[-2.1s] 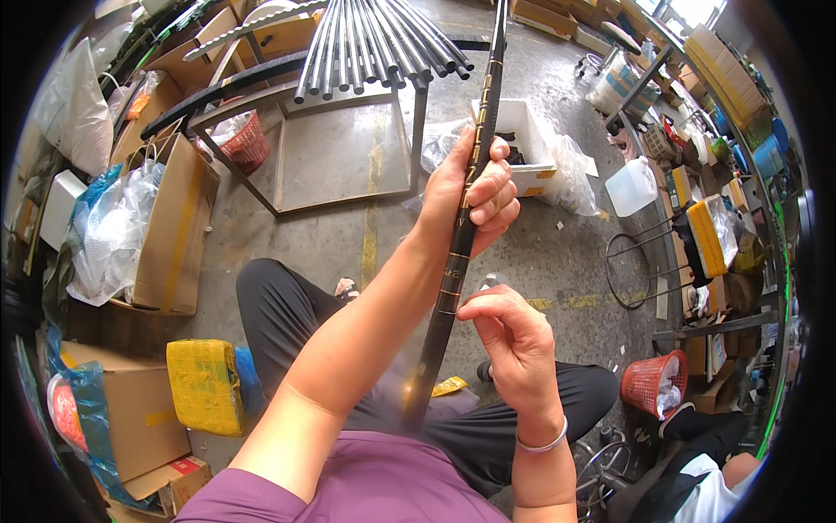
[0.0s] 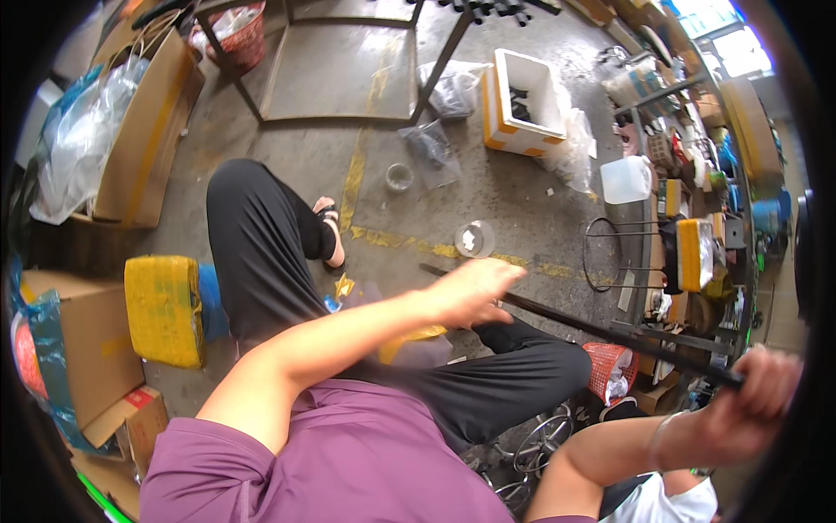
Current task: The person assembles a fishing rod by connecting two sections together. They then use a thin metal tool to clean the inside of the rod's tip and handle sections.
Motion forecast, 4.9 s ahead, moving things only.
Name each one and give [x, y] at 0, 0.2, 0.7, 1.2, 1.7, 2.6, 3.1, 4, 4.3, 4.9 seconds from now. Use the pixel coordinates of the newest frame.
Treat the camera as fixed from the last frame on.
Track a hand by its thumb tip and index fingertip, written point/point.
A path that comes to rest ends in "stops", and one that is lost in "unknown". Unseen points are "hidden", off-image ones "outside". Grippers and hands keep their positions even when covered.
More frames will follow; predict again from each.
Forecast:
black fishing rod with gold lettering: [601, 332] [518, 317] [493, 313] [488, 300] [489, 289] [484, 285] [489, 283] [581, 261] [632, 266] [617, 120]
left hand: [511, 316]/[526, 278] [607, 406]/[633, 344] [612, 405]/[590, 385] [606, 374]/[586, 374] [612, 349]/[590, 359] [594, 366]/[577, 364] [601, 349]/[581, 355] [374, 232]/[376, 198] [420, 286]/[426, 267] [522, 262]/[514, 259]

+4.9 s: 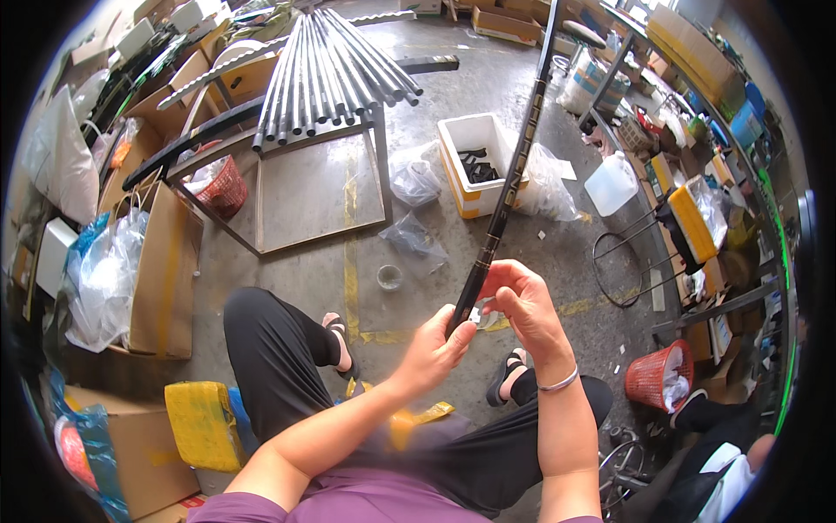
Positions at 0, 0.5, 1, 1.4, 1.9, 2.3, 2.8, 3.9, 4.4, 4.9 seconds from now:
black fishing rod with gold lettering: [522, 150] [518, 157] [506, 154] [509, 158] [521, 162] [530, 158] [523, 153] [549, 172] [524, 166] [543, 173]
left hand: [475, 327]/[473, 326] [480, 315]/[475, 311] [464, 327]/[464, 325] [464, 330]/[458, 331] [472, 332]/[468, 341] [475, 336]/[477, 354] [451, 324]/[466, 359] [464, 329]/[468, 363] [451, 320]/[453, 362] [473, 315]/[474, 336]
right hand: [492, 291]/[485, 273] [488, 261]/[485, 261] [482, 283]/[496, 266] [478, 286]/[484, 266] [486, 287]/[493, 273] [491, 290]/[507, 278] [498, 295]/[519, 283] [497, 289]/[497, 294] [504, 290]/[506, 294] [545, 275]/[519, 254]

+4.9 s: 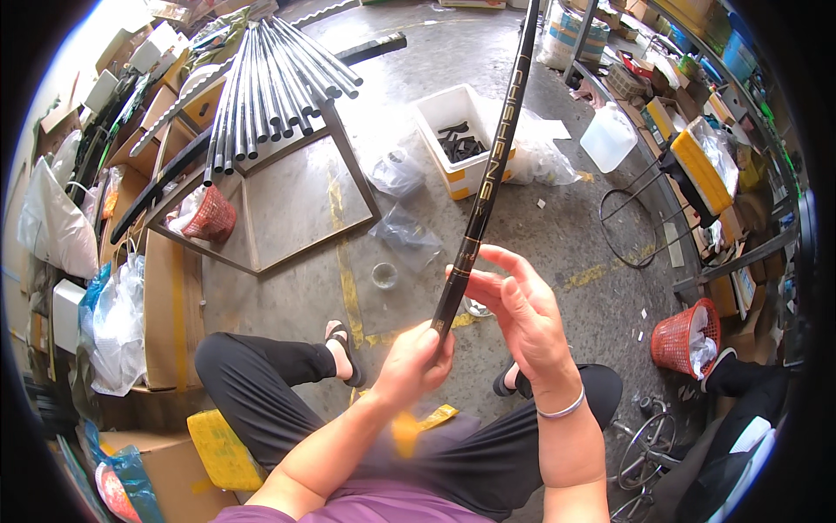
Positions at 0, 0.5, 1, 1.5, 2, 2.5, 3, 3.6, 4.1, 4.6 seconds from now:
black fishing rod with gold lettering: [500, 146] [485, 144] [448, 146] [460, 156] [504, 146] [432, 178] [443, 181] [461, 177] [467, 186] [472, 189]
left hand: [438, 331]/[449, 349] [448, 328]/[449, 327] [455, 332]/[454, 328] [471, 330]/[476, 334] [430, 340]/[433, 338] [417, 146]/[457, 150] [422, 144]/[462, 151] [438, 139]/[473, 153] [444, 149]/[478, 164] [448, 153]/[483, 168]
right hand: [514, 278]/[488, 250] [529, 278]/[524, 265] [484, 292]/[457, 288] [460, 317]/[431, 306] [480, 305]/[462, 307] [498, 316]/[443, 329] [503, 300]/[462, 332] [512, 298]/[460, 328] [510, 292]/[460, 317] [510, 291]/[465, 318]

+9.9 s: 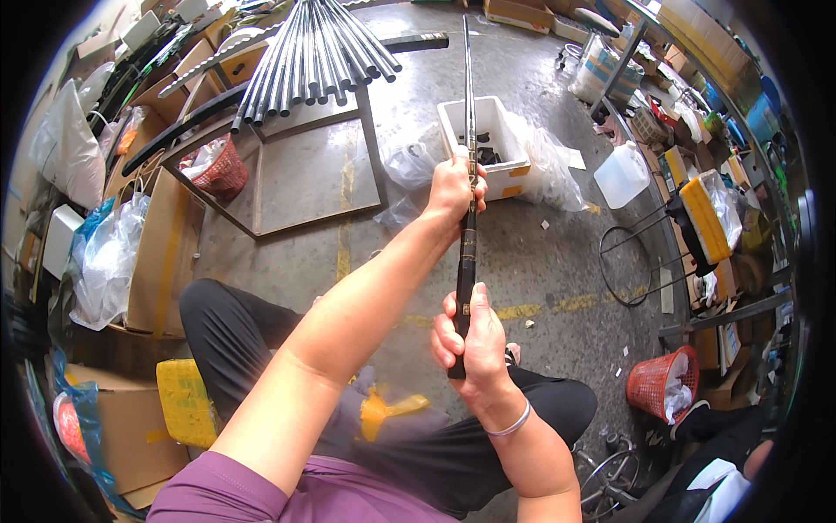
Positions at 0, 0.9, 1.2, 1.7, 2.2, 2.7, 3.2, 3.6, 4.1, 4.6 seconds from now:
black fishing rod with gold lettering: [472, 177] [477, 126] [482, 152] [486, 189] [488, 192] [484, 194] [484, 195] [457, 205] [447, 215] [443, 211]
left hand: [461, 149]/[481, 173] [449, 232]/[459, 240] [410, 266]/[414, 277] [454, 315]/[489, 337] [476, 301]/[497, 316] [469, 298]/[490, 314] [462, 319]/[472, 346] [452, 166]/[475, 189] [449, 196]/[457, 221] [446, 192]/[454, 218]
right hand: [484, 283]/[451, 309] [506, 270]/[465, 297] [504, 259]/[471, 278] [502, 242]/[469, 258] [503, 248]/[464, 255] [499, 248]/[458, 255] [497, 252]/[462, 264] [473, 302]/[435, 320] [448, 329]/[419, 354] [443, 325]/[415, 353]

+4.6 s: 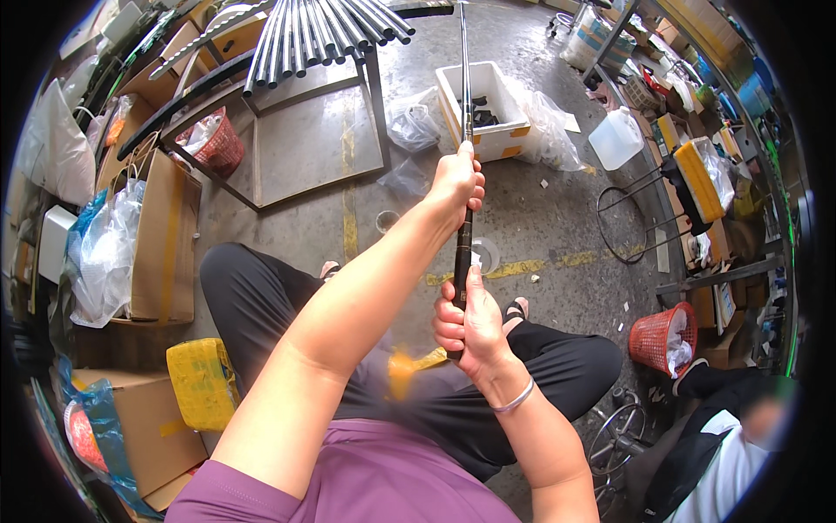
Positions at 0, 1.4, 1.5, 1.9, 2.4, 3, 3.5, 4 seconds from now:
black fishing rod with gold lettering: [468, 160] [465, 161] [466, 163] [468, 153] [509, 164] [513, 170] [520, 141] [527, 122]
left hand: [466, 145]/[474, 168] [463, 145]/[473, 175] [465, 146]/[475, 174] [467, 138]/[477, 166] [532, 184]/[529, 201] [531, 200]/[529, 206] [535, 166]/[536, 188] [503, 230]/[523, 247]
right hand: [475, 267]/[451, 296] [475, 265]/[449, 295] [475, 265]/[450, 295] [471, 259]/[459, 283] [487, 271]/[494, 296] [487, 269]/[482, 285] [506, 263]/[488, 263] [526, 175]/[511, 181]

